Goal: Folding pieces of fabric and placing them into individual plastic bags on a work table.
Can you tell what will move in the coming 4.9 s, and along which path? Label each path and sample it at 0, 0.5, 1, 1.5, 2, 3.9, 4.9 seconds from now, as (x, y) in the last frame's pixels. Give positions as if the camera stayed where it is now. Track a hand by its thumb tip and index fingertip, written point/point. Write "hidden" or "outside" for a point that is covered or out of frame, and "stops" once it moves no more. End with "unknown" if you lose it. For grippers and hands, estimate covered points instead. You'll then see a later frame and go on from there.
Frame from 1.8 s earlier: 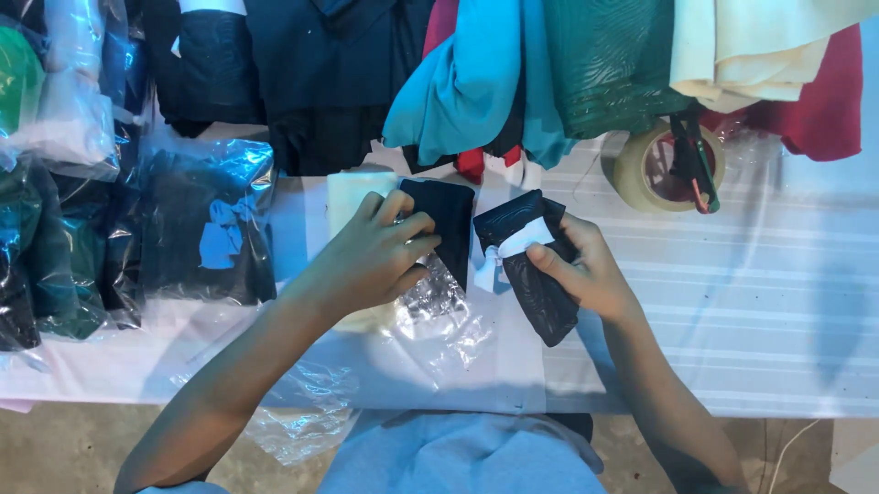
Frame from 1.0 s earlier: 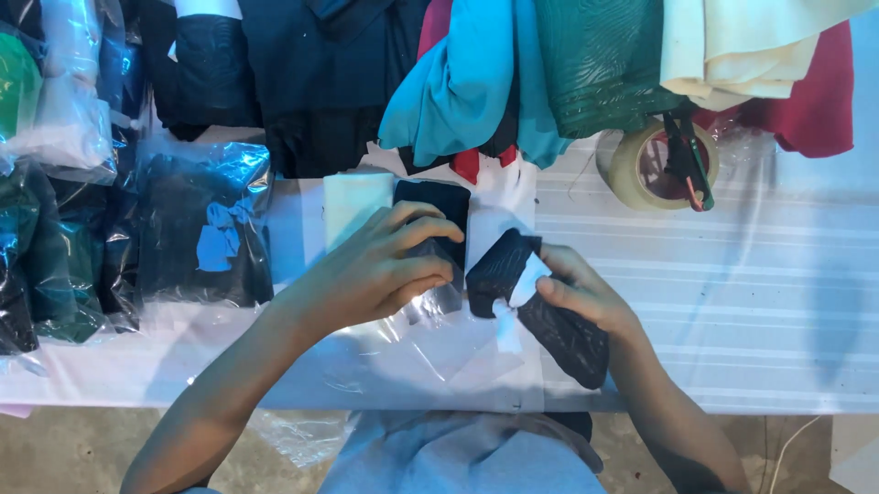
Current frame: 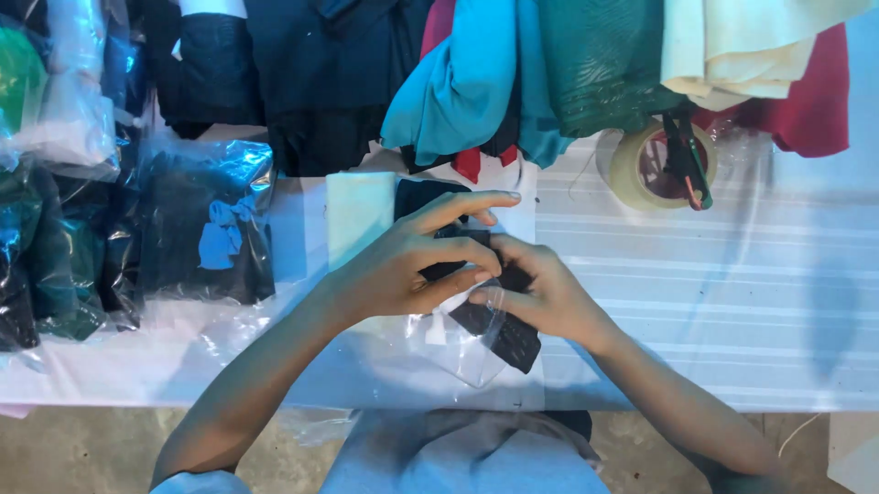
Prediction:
black fabric bundle with white tie: (492, 305) (531, 355) (485, 285) (454, 286) (489, 314) (429, 289) (441, 284)
clear plastic bag: (385, 343) (343, 305) (331, 303) (358, 327) (395, 313) (564, 316) (553, 308)
left hand: (487, 277)/(499, 284) (536, 332)/(542, 315) (517, 349)/(526, 346) (543, 353)/(555, 326) (508, 250)/(509, 247) (672, 463)/(685, 433) (457, 305)/(389, 197)
right hand: (474, 297)/(476, 266) (463, 278)/(462, 256) (479, 287)/(474, 254) (483, 322)/(471, 301) (472, 321)/(475, 264) (438, 287)/(458, 264) (461, 289)/(462, 237)

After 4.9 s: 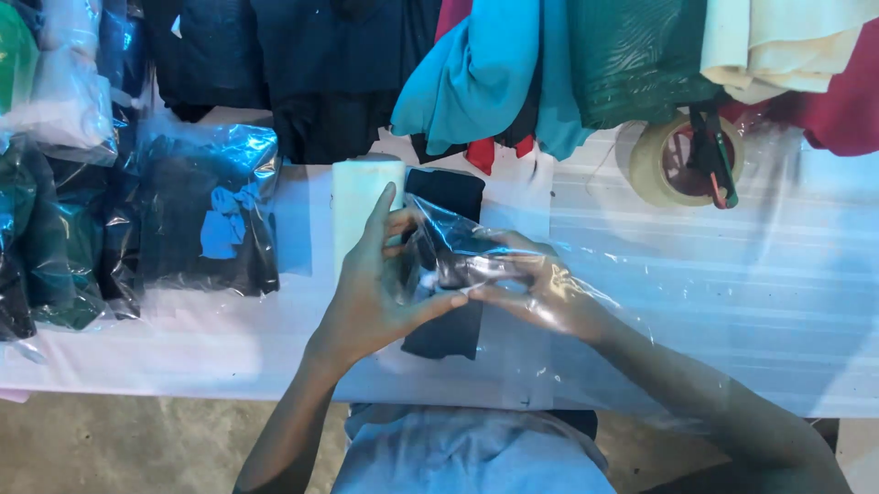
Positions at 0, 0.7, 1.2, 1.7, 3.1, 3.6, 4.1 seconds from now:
black fabric bundle with white tie: (446, 281) (443, 290) (200, 207) (256, 200) (306, 229) (337, 224) (337, 224)
clear plastic bag: (563, 309) (567, 322) (341, 172) (370, 157) (417, 225) (427, 218) (427, 218)
folded black fabric: (446, 203) (446, 203) (446, 203) (426, 250) (649, 249) (683, 207) (480, 266)
left hand: (464, 305)/(394, 190) (457, 308)/(442, 247) (181, 200)/(220, 211) (259, 173)/(237, 159) (307, 222)/(291, 183) (332, 217)/(274, 183) (473, 268)/(485, 240)
right hand: (467, 287)/(469, 233) (469, 295)/(474, 280) (600, 165)/(595, 171) (424, 228)/(458, 199) (662, 226)/(654, 205) (675, 230)/(699, 204) (557, 303)/(542, 236)

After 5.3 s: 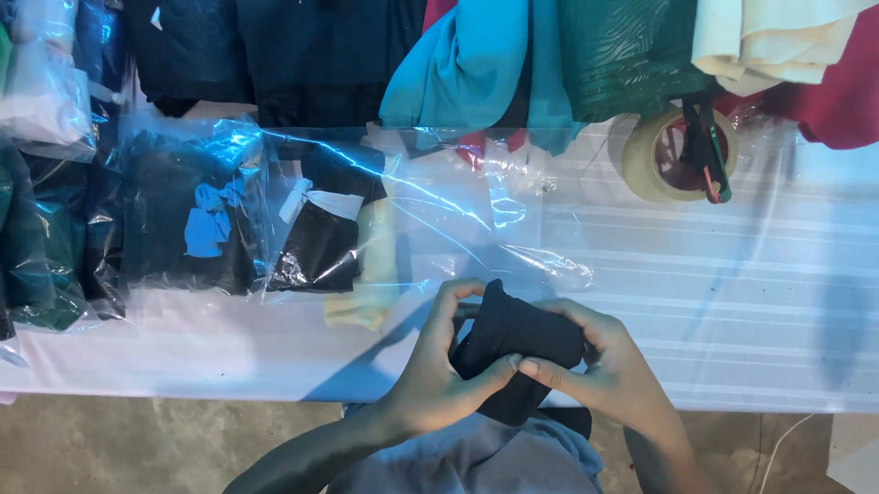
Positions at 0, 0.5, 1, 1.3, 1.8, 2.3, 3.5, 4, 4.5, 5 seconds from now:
black fabric bundle with white tie: (330, 217) (330, 217) (330, 217) (330, 217) (330, 217) (323, 206) (334, 211) (347, 228) stops
folded black fabric: (515, 346) (515, 316) (539, 288) (555, 191) hidden hidden hidden hidden hidden hidden
folded cream fabric: (375, 258) (375, 258) (375, 258) (375, 258) (375, 258) (375, 258) (661, 273) (504, 233) (492, 242) (667, 236)
left hand: (517, 356)/(498, 292) (510, 321)/(481, 271) (512, 323)/(502, 264) (496, 308)/(496, 259) (487, 326)/(497, 284) (298, 173)/(241, 119) (296, 178)/(283, 154) (493, 213)/(493, 187) (485, 206)/(478, 186) (541, 209)/(527, 203)
right hand: (523, 354)/(519, 307) (519, 345)/(542, 263) (546, 294)/(578, 245) (561, 194)/(604, 144) (430, 2)/outside (440, 368)/(432, 373) (671, 329)/(686, 323) (536, 287)/(542, 265) (490, 351)/(526, 267) (660, 223)/(659, 214)

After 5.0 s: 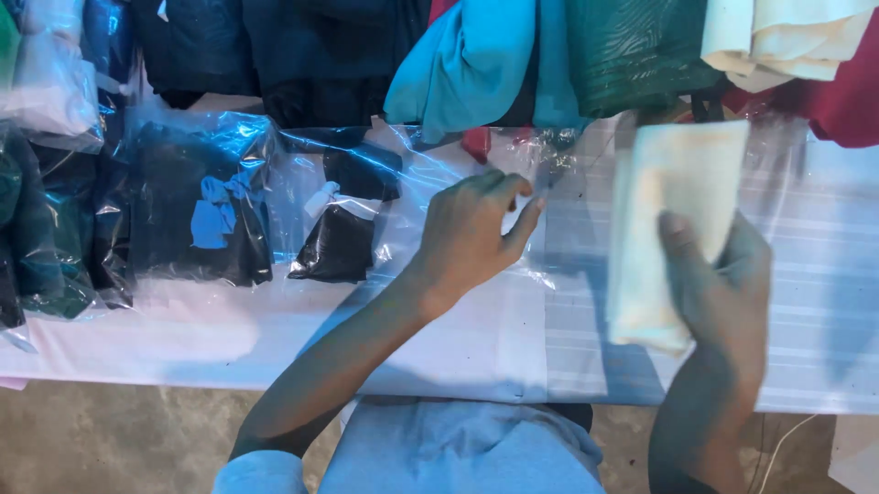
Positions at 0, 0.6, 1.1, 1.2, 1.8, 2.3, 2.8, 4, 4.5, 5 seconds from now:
clear plastic bag: (412, 203) (422, 212) (427, 223) (427, 227) (434, 239) (428, 241) (427, 242) (377, 229) stops
folded cream fabric: (670, 233) (660, 258) (663, 304) (658, 305) (623, 295) (573, 268) (562, 269) (470, 202) (452, 179) (472, 203)
left hand: (543, 205)/(530, 199) (539, 235)/(526, 238) (552, 270)/(554, 254) (547, 277)/(550, 263) (566, 319)/(560, 271) (531, 333)/(536, 334) (528, 336)/(531, 338) (471, 155)/(432, 133) (429, 131)/(414, 124) (485, 145)/(462, 149)
right hand: (663, 220)/(663, 211) (656, 241)/(658, 232) (669, 288)/(662, 307) (659, 290)/(644, 281) (604, 264)/(586, 261) (577, 267)/(570, 232) (559, 269)/(564, 230) (485, 314)/(494, 265) (494, 300)/(503, 249) (495, 265)/(520, 246)

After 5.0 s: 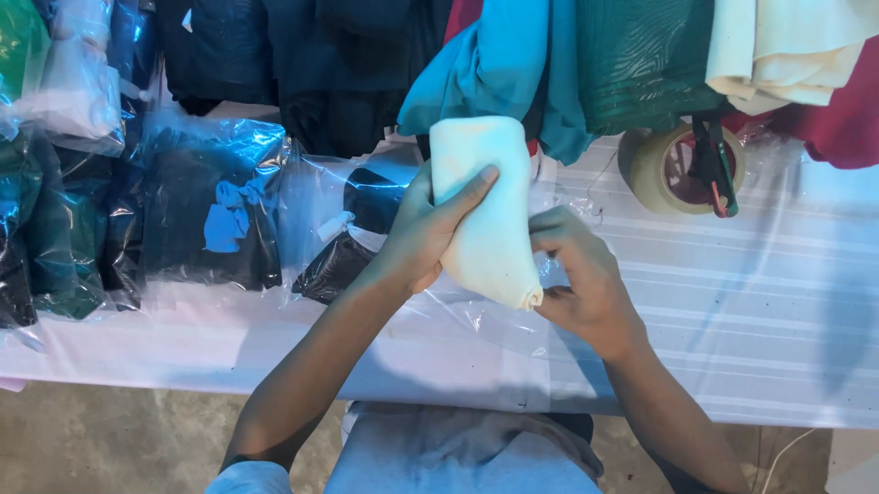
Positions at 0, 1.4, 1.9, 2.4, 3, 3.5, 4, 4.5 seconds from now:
folded cream fabric: (485, 213) (530, 218) (515, 208) (481, 164) (470, 185) (519, 276) (527, 285) (521, 291)
left hand: (498, 159)/(473, 162) (524, 231)/(524, 157) (498, 200)/(490, 147) (472, 164)/(410, 118) (496, 211)/(469, 149) (529, 267)/(528, 223) (541, 321)/(550, 254) (542, 321)/(556, 255)
right hand: (503, 275)/(527, 257) (538, 215)/(602, 122) (573, 193)/(570, 208) (545, 220)/(540, 247) (553, 238)/(567, 219) (532, 242)/(537, 206) (551, 269)/(547, 233) (543, 286)/(537, 233)

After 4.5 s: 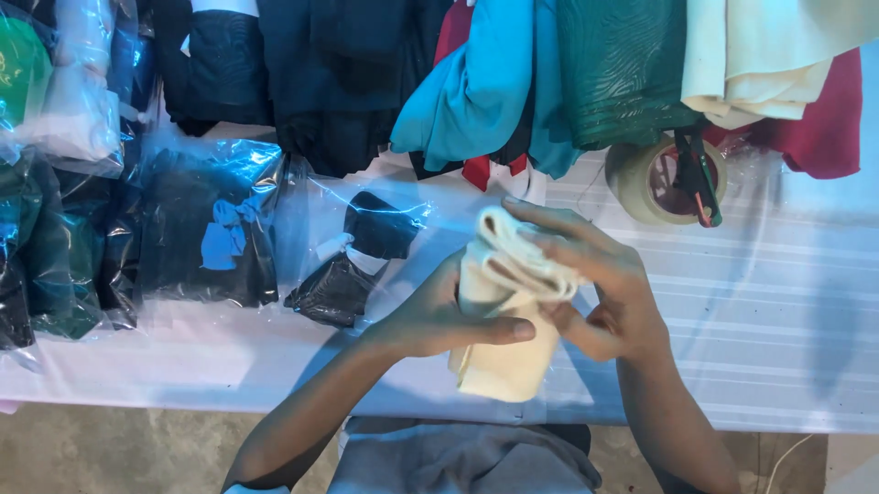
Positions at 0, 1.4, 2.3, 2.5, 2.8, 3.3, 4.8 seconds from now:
black fabric bundle with white tie: (354, 261) (354, 261) (344, 284) (339, 274) (298, 260) (137, 201) (206, 195)
clear plastic bag: (419, 254) (419, 254) (407, 285) (406, 276) (378, 242) (250, 158) (268, 180)
folded cream fabric: (511, 302) (485, 245) (528, 229) (537, 223) (557, 217) (565, 221) (526, 258)
left hand: (532, 331)/(544, 266) (408, 236)/(399, 216) (392, 227)/(390, 214) (377, 230)/(386, 215) (312, 204)/(319, 193) (193, 110)/(168, 68) (476, 297)/(482, 289)
right hand: (532, 297)/(524, 245) (548, 224)/(570, 209) (606, 205)/(620, 210) (618, 201)/(632, 200) (614, 205)/(630, 175) (599, 205)/(615, 177) (615, 242)/(599, 261)

